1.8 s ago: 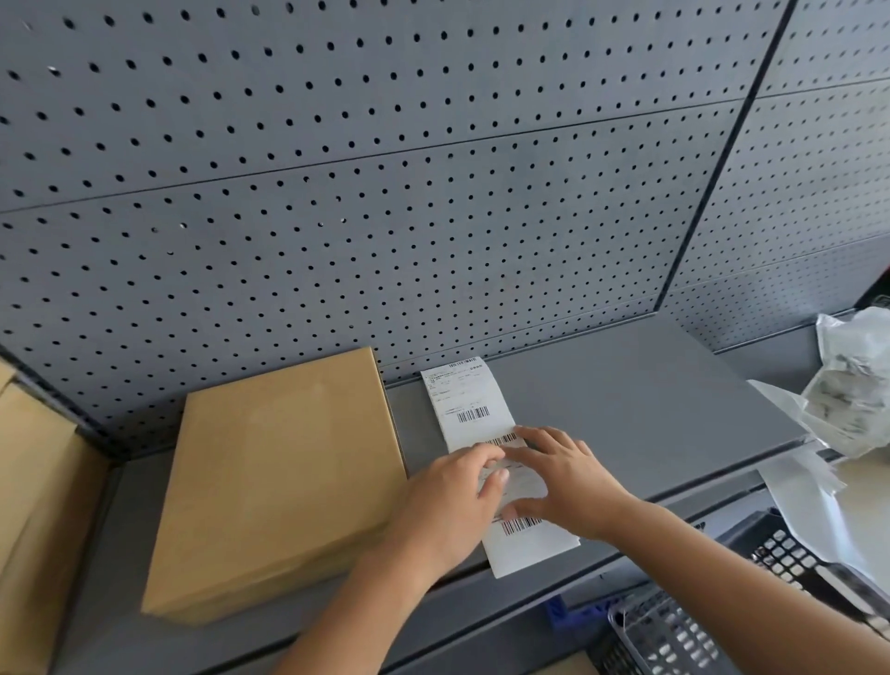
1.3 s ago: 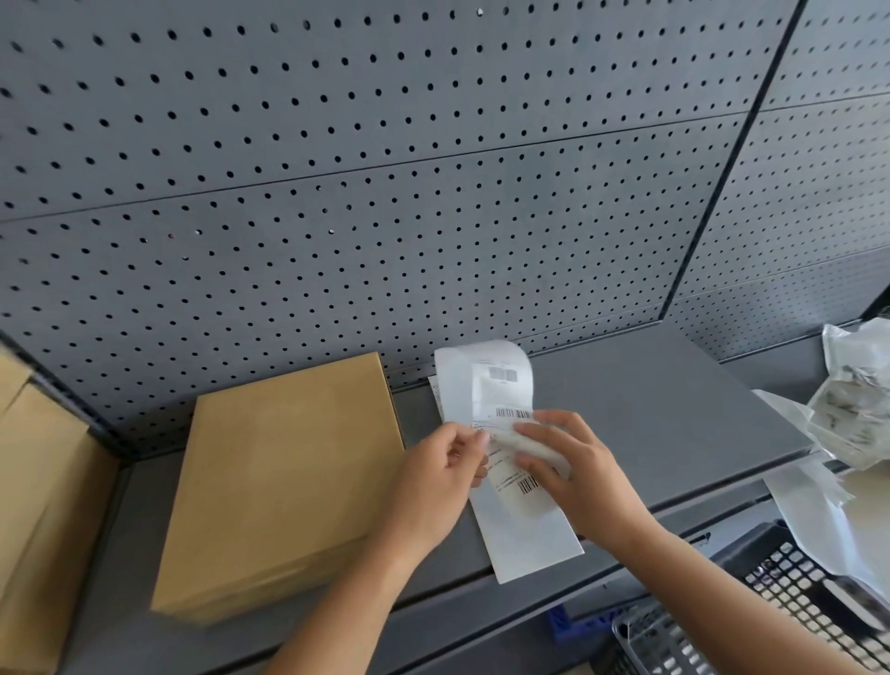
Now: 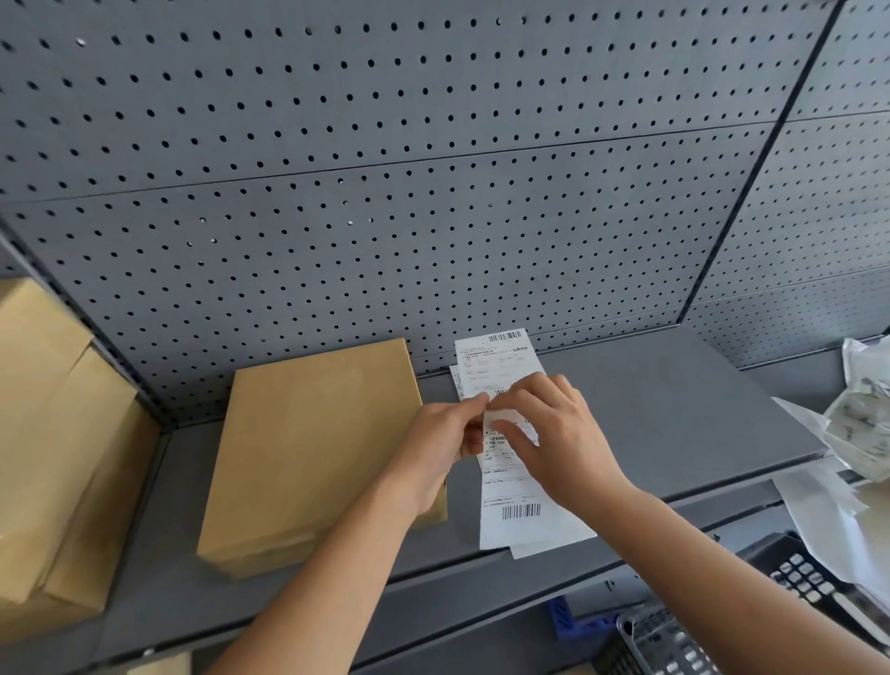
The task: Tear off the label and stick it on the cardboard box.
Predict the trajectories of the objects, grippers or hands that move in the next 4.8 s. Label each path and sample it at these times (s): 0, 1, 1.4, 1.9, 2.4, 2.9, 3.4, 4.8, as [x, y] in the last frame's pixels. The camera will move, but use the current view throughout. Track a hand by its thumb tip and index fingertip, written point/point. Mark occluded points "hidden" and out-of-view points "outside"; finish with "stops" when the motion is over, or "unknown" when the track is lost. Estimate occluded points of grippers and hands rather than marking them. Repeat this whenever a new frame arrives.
white barcode shipping label: [516, 483] [513, 472] [516, 472] [496, 447] [526, 438] [527, 427] [542, 380] [343, 413]
white barcode shipping label: [498, 365] [497, 364] [499, 362] [495, 362] [498, 359] [488, 369] [501, 373] [446, 395]
left hand: [487, 398]/[508, 414] [485, 395]/[500, 410] [498, 406]/[505, 420] [490, 401]/[497, 418] [514, 415]/[520, 421] [509, 431]/[502, 447] [490, 468]/[493, 484] [318, 389]/[332, 388]
right hand: [502, 423]/[495, 407] [524, 412]/[515, 413] [527, 405]/[521, 406] [558, 388]/[545, 384] [559, 378]/[547, 374] [578, 358]/[565, 351] [586, 308]/[573, 298] [397, 335]/[391, 308]

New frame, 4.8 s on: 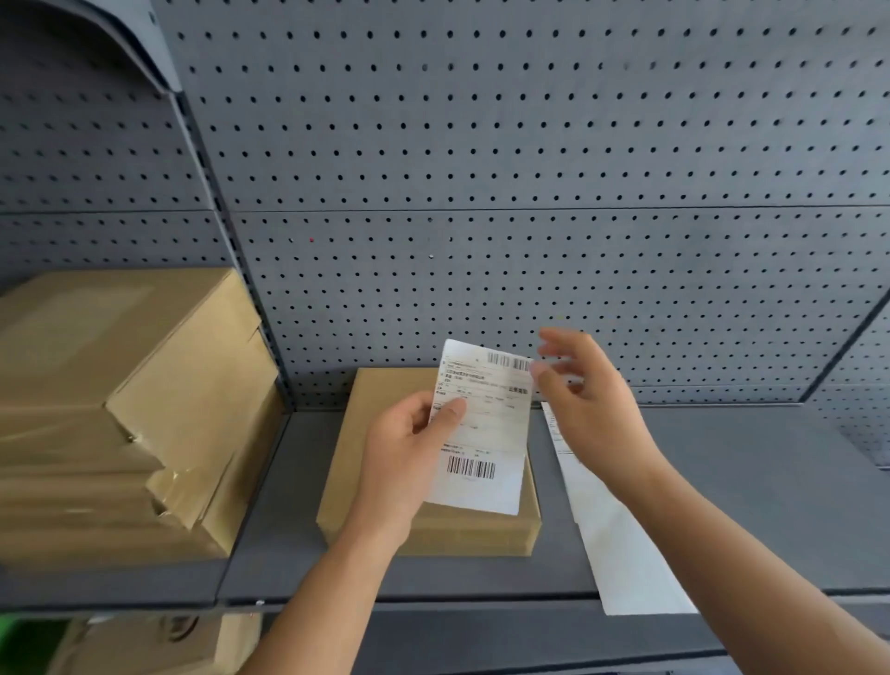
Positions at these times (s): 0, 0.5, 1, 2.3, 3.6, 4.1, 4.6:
white barcode shipping label: [481, 426] [449, 418] [445, 425] [439, 440] stops
left hand: [459, 400]/[468, 402] [417, 399]/[433, 400] [418, 406]/[404, 394] [418, 415]/[414, 383] [430, 454]/[433, 412] [405, 457]/[399, 415] [426, 515]/[428, 459]
right hand: [535, 364]/[532, 338] [483, 404]/[474, 410] [475, 406]/[481, 388] [466, 420]/[468, 402] [432, 454]/[431, 417] [458, 467]/[471, 424] [429, 522]/[433, 466]

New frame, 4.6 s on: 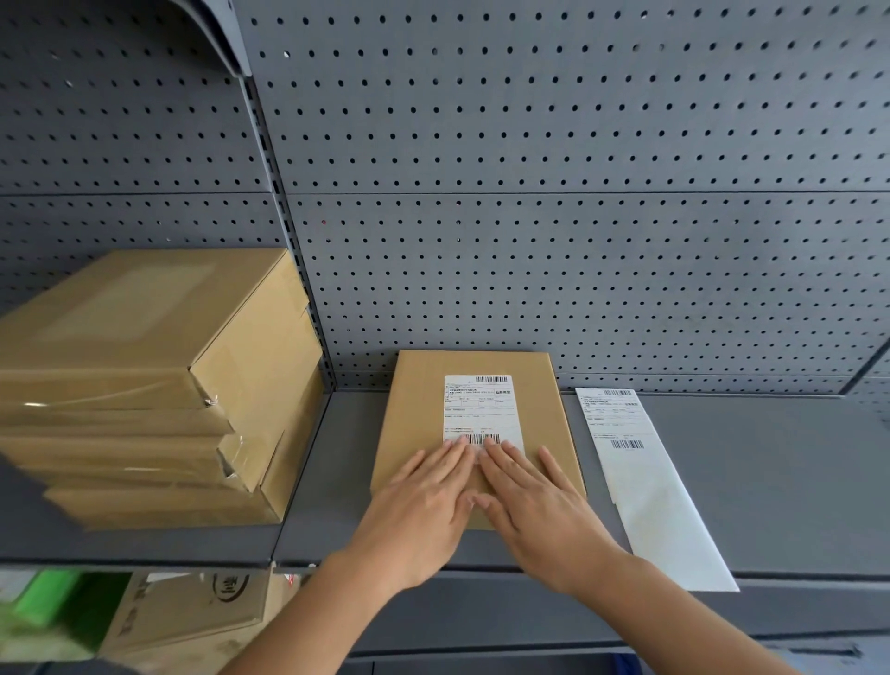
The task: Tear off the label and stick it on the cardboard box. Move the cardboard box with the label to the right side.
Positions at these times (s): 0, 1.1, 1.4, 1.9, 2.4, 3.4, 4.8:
brown cardboard box: [477, 436] [481, 435] [542, 433] [806, 442] [878, 457] [824, 450] [824, 450]
white barcode shipping label: [481, 420] [489, 417] [554, 412] [820, 413] outside [868, 434] [868, 434]
left hand: [477, 486]/[475, 435] [416, 446]/[417, 437] [476, 446]/[480, 435] [746, 451]/[714, 438] [839, 469]/[788, 461] [725, 386]/[683, 366] outside
right hand: [480, 493]/[480, 441] [560, 449]/[557, 435] [636, 444]/[631, 423] outside outside outside [273, 285]/[290, 265]

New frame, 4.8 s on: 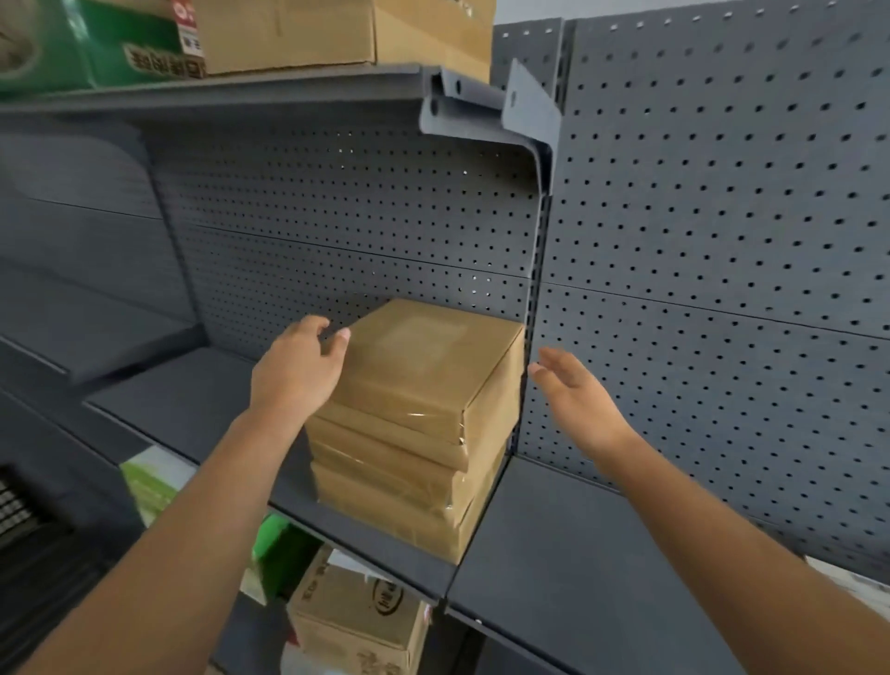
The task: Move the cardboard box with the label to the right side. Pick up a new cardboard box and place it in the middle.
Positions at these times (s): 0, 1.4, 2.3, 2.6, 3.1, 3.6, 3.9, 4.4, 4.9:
brown cardboard box: [421, 369] [655, 462] [698, 583] [689, 586] [694, 588] [687, 582] stops
left hand: [343, 326]/[325, 320] [566, 430]/[535, 409] [617, 563]/[593, 523] [612, 572]/[587, 533] [618, 571]/[591, 513] [838, 610]/[839, 570] outside outside outside
right hand: [535, 361]/[541, 344] [780, 473]/[766, 452] [821, 636]/[804, 591] [804, 642]/[789, 596] [829, 645]/[824, 612] outside outside outside outside

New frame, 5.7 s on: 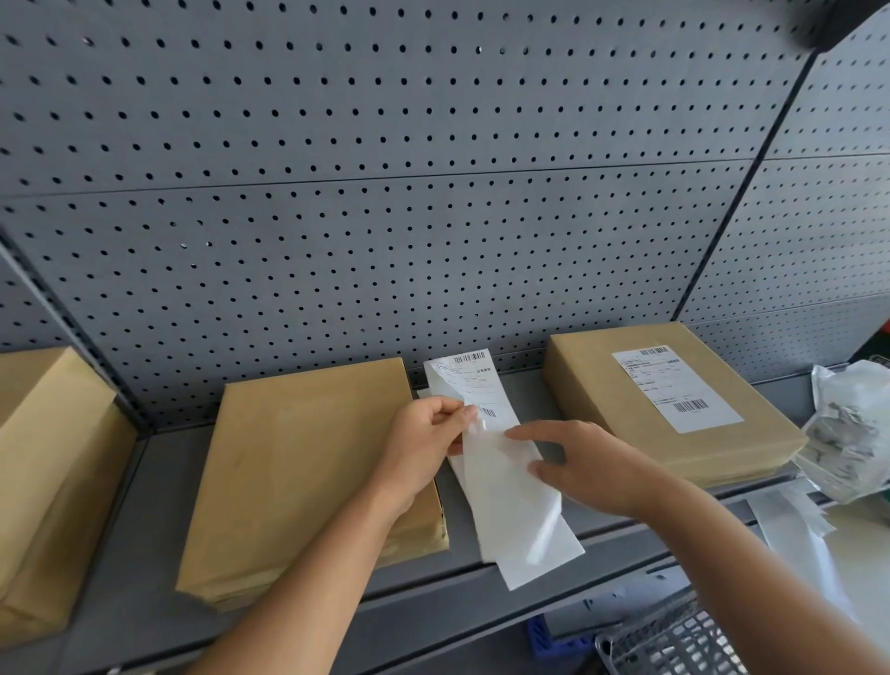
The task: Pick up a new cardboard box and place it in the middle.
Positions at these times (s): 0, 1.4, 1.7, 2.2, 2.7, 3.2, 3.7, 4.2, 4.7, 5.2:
white barcode shipping label: [470, 387] [462, 379] [460, 380] [462, 378] [462, 379] [475, 377] [468, 373] [462, 375] [512, 363] [483, 374]
left hand: [471, 409]/[476, 419] [472, 415]/[470, 418] [471, 419]/[476, 418] [476, 424]/[481, 428] [478, 426]/[490, 424] [479, 439]/[479, 446] [477, 408]/[488, 399] [466, 415]/[476, 413] [486, 437]/[498, 430] [475, 394]/[481, 398]
right hand: [535, 458]/[506, 433] [488, 417]/[484, 404] [481, 416]/[480, 412] [495, 408]/[494, 412] [486, 416]/[488, 417] [519, 374]/[522, 377] [495, 405]/[498, 406] [507, 413]/[504, 409] [552, 340]/[542, 339] [530, 372]/[517, 371]

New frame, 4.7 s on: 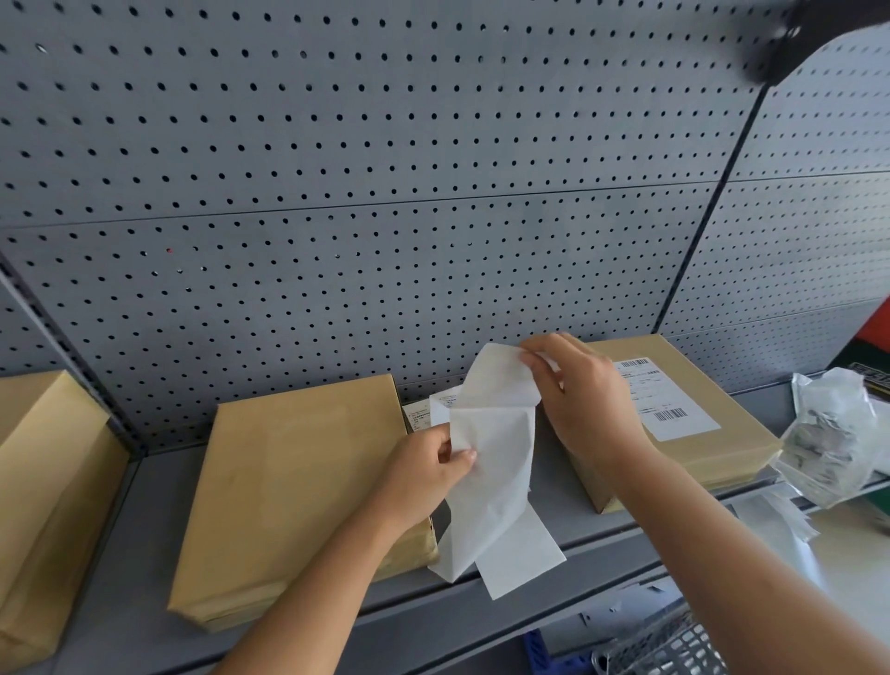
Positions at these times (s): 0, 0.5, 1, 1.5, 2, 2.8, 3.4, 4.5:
white barcode shipping label: [498, 377] [471, 388] [491, 390] [510, 375] [497, 374] [468, 356] [383, 389] [302, 455]
white label backing strip: [489, 477] [486, 476] [483, 492] [488, 514] [489, 510] [502, 531] [476, 486] [476, 486]
left hand: [473, 449]/[485, 442] [461, 408]/[467, 411] [468, 427]/[467, 437] [485, 464]/[480, 453] [472, 426]/[473, 466] [506, 522]/[484, 581] [344, 370]/[394, 398] [269, 441]/[285, 442]
right hand: [532, 354]/[523, 353] [512, 385]/[500, 384] [522, 365]/[511, 365] [546, 325]/[531, 322] [537, 331]/[523, 328] [517, 326]/[505, 323] [438, 382]/[425, 380] [342, 422]/[334, 423]

